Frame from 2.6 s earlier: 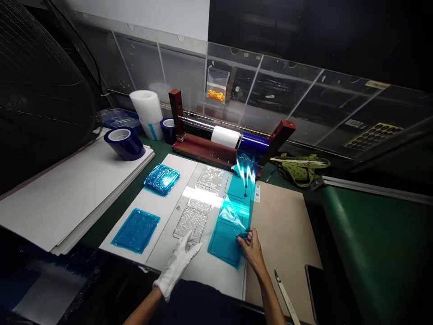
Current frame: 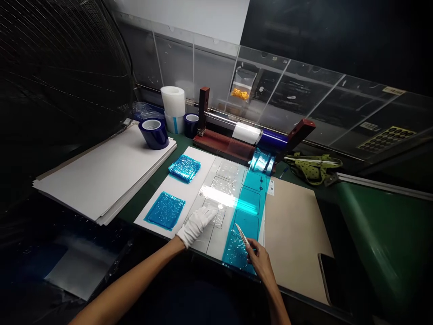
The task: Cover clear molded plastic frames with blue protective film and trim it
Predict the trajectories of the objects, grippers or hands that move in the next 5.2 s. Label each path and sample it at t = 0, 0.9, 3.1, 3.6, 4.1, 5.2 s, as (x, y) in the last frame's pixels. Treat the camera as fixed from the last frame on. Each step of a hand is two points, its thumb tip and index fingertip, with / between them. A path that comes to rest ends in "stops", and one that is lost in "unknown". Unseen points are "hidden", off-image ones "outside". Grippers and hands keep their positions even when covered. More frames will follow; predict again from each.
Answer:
slim metal craft knife: (245, 240) (210, 220) (227, 197) (239, 203) (240, 205) (221, 265)
clear molded plastic frame: (210, 214) (199, 236) stops
clear molded plastic frame: (225, 180) (216, 207) stops
left hand: (212, 223)/(217, 214) (191, 227)/(191, 217) unknown
right hand: (246, 243)/(244, 240) (217, 221)/(214, 223) (230, 196)/(229, 200) (244, 201)/(243, 206) (243, 209)/(240, 209) (225, 267)/(226, 271)

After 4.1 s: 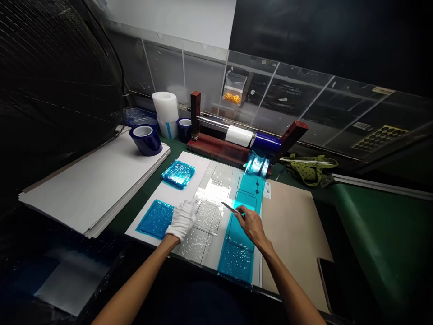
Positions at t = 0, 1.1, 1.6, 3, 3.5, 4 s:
slim metal craft knife: (234, 211) (216, 277) (233, 248) (292, 263) (298, 282) (249, 254)
clear molded plastic frame: (195, 245) (192, 245) (191, 246) (235, 216) (244, 228) (244, 223)
left hand: (196, 212)/(193, 205) (177, 248)/(185, 248) (166, 243)/(182, 245) (239, 212)/(233, 210) (251, 206)/(248, 201) (215, 209)/(211, 204)
right hand: (237, 216)/(235, 216) (220, 279)/(221, 283) (236, 251)/(233, 252) (294, 269)/(292, 267) (302, 291)/(297, 287) (254, 255)/(249, 255)

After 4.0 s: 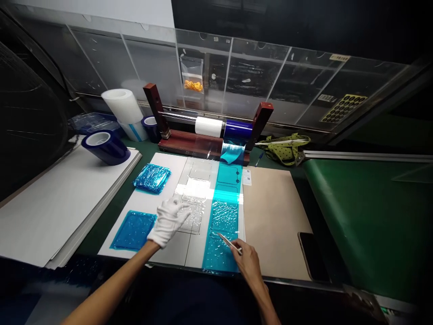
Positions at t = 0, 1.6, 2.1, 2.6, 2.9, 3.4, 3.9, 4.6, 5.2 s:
slim metal craft knife: (231, 245) (191, 200) (191, 197) (257, 212) (282, 253) (285, 261) (252, 244) (245, 234) (248, 262)
clear molded plastic frame: (192, 214) (188, 219) (186, 221) (208, 194) (227, 182) stops
left hand: (190, 209)/(186, 204) (157, 224)/(172, 218) (150, 228)/(163, 223) (205, 194)/(203, 195) (228, 181)/(223, 179) (229, 170)/(226, 165) (207, 225)/(203, 217) (212, 268)/(205, 247) (226, 273)/(212, 239)
right hand: (235, 246)/(231, 246) (194, 199)/(194, 203) (194, 197)/(194, 202) (258, 215)/(258, 216) (283, 255)/(281, 256) (287, 265)/(283, 265) (258, 246)/(254, 248) (239, 230)/(239, 236) (253, 266)/(254, 271)

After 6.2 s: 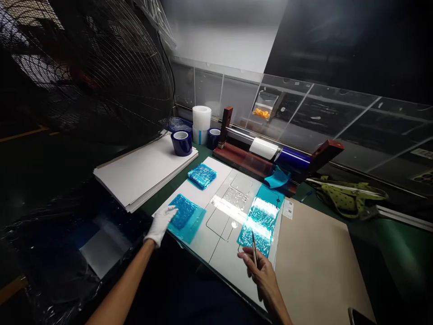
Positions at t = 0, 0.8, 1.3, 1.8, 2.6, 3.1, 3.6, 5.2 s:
slim metal craft knife: (255, 255) (278, 250) (274, 228) (290, 236) (284, 262) (279, 278) (266, 271) (261, 231)
clear molded plastic frame: (185, 218) (180, 211) (179, 210) (179, 210) (179, 210) (179, 210) hidden hidden
clear molded plastic frame: (256, 235) (256, 235) (256, 235) (256, 235) (258, 239) (249, 257) (181, 208) (182, 203)
left hand: (178, 207)/(178, 208) (189, 196)/(186, 192) (249, 230)/(247, 217) (248, 228)/(247, 218) (250, 250)/(252, 223) (240, 258)/(234, 233) (173, 194)/(174, 195) (231, 200)/(239, 199)
right hand: (243, 253)/(242, 249) (276, 251)/(275, 251) (266, 221)/(263, 224) (280, 229)/(277, 234) (283, 258)/(282, 265) (264, 264)/(261, 265) (262, 252)/(257, 249) (260, 227)/(259, 231)

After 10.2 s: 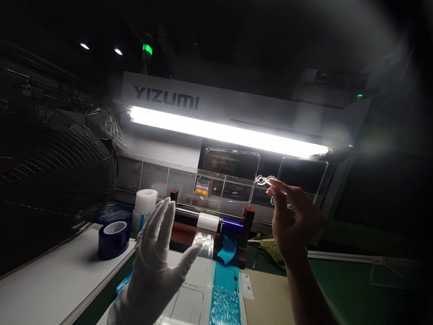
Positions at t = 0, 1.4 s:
pair of clear frames on a runner: (265, 181) (245, 311)
right hand: (274, 190)/(270, 181) (257, 319)/(249, 308)

